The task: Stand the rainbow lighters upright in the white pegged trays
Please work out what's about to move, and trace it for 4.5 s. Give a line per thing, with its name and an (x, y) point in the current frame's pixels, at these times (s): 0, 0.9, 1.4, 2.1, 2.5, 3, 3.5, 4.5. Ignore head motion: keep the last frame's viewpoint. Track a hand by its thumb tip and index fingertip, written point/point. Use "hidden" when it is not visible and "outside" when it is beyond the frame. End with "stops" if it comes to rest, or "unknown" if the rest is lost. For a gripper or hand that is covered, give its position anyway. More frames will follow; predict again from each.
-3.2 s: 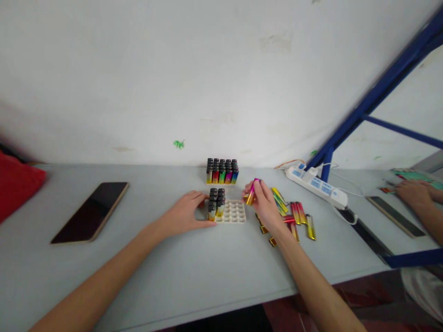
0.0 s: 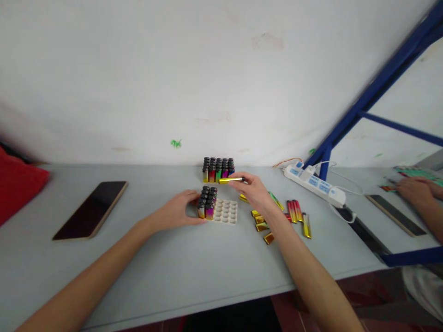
silver and gold lighter: (231, 180) (237, 189) (237, 190) (233, 188) (225, 193) (220, 196) stops
right hand: (226, 183)/(228, 180) (234, 177)/(232, 182) (233, 176)/(233, 189) (227, 186)/(230, 196) (221, 193)/(227, 199) (225, 194)/(226, 193) (246, 204)/(247, 199) (259, 189)/(259, 187)

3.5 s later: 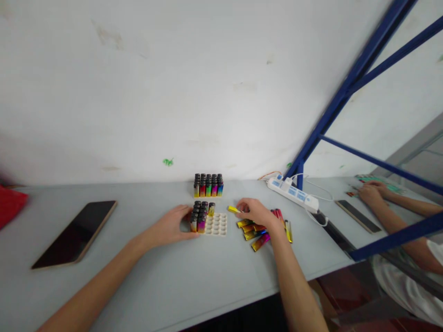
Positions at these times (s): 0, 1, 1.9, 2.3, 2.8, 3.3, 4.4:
green and gold lighter: hidden (242, 202) (230, 198) (227, 196) (214, 207) stops
red and gold lighter: (280, 217) (280, 217) (280, 217) (280, 217) (280, 217) hidden (277, 209)
right hand: (235, 216)/(236, 211) (245, 200)/(246, 199) (220, 196)/(229, 207) (219, 194)/(223, 204) (208, 214)/(215, 218) (242, 192)/(242, 196) (270, 208)/(269, 207)

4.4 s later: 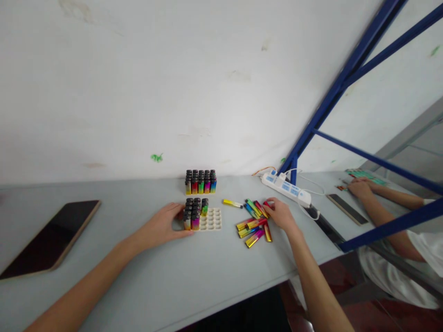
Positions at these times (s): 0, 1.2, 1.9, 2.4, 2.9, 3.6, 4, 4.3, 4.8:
red and gold lighter: (271, 205) (220, 199) (206, 210) (205, 212) stops
red and gold lighter: hidden hidden hidden hidden hidden (259, 223) (260, 207) (240, 193) (228, 202)
right hand: (264, 204)/(264, 203) (214, 193)/(219, 205) (201, 214)/(210, 218) (203, 217)/(208, 214) (224, 203)/(231, 212) (265, 223)/(260, 217) (260, 206)/(261, 204) (238, 182)/(235, 188) (216, 198)/(227, 209)

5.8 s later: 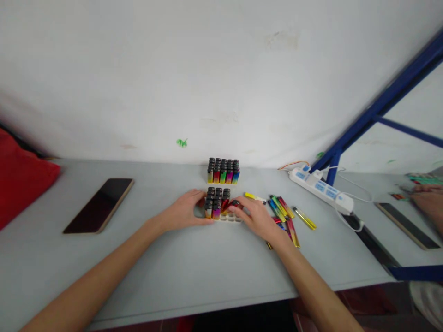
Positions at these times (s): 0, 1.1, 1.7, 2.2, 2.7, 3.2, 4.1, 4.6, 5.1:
red and gold lighter: (287, 207) (288, 202) (255, 185) (254, 194) (255, 200) (246, 204) (227, 213) stops
green and gold lighter: (279, 206) (279, 206) (279, 206) (279, 206) (279, 206) (279, 206) (278, 203) (278, 202) (274, 188)
right hand: (227, 207)/(230, 213) (283, 201)/(282, 199) (247, 178)/(247, 187) (247, 185)/(244, 194) (239, 191)/(251, 208) (240, 193)/(245, 205) (245, 197)/(248, 203) (268, 196)/(270, 197) (264, 181)/(264, 189)

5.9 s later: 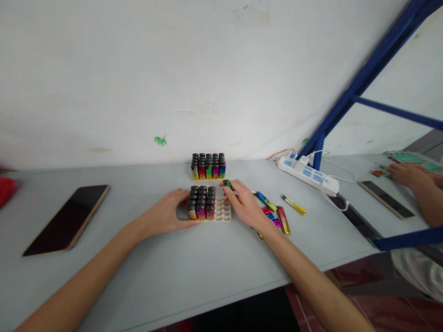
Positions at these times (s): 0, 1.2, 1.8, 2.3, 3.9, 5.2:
green and gold lighter: (230, 187) (219, 191) stops
blue and gold lighter: (265, 200) hidden (263, 191) hidden (221, 196) (218, 196)
silver and gold lighter: (240, 188) (240, 188) (240, 188) (240, 188) hidden (241, 178)
right hand: (224, 186)/(223, 194) (228, 194)/(229, 192) (257, 192)/(255, 191) unknown

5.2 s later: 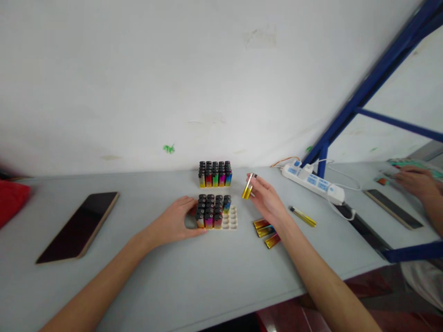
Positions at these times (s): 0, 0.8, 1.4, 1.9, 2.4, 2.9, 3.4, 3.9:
silver and gold lighter: (249, 186) (250, 194) (236, 192) (230, 209) stops
red and gold lighter: (290, 227) (290, 227) (290, 227) (290, 227) (290, 227) (290, 227) (289, 226) (271, 199)
right hand: (249, 177)/(247, 177) (246, 180)/(251, 198) (234, 190)/(232, 197) (223, 206)/(231, 205) (220, 212)/(233, 216) (280, 206)/(280, 211) (285, 214)/(287, 213) (264, 192)/(263, 197)

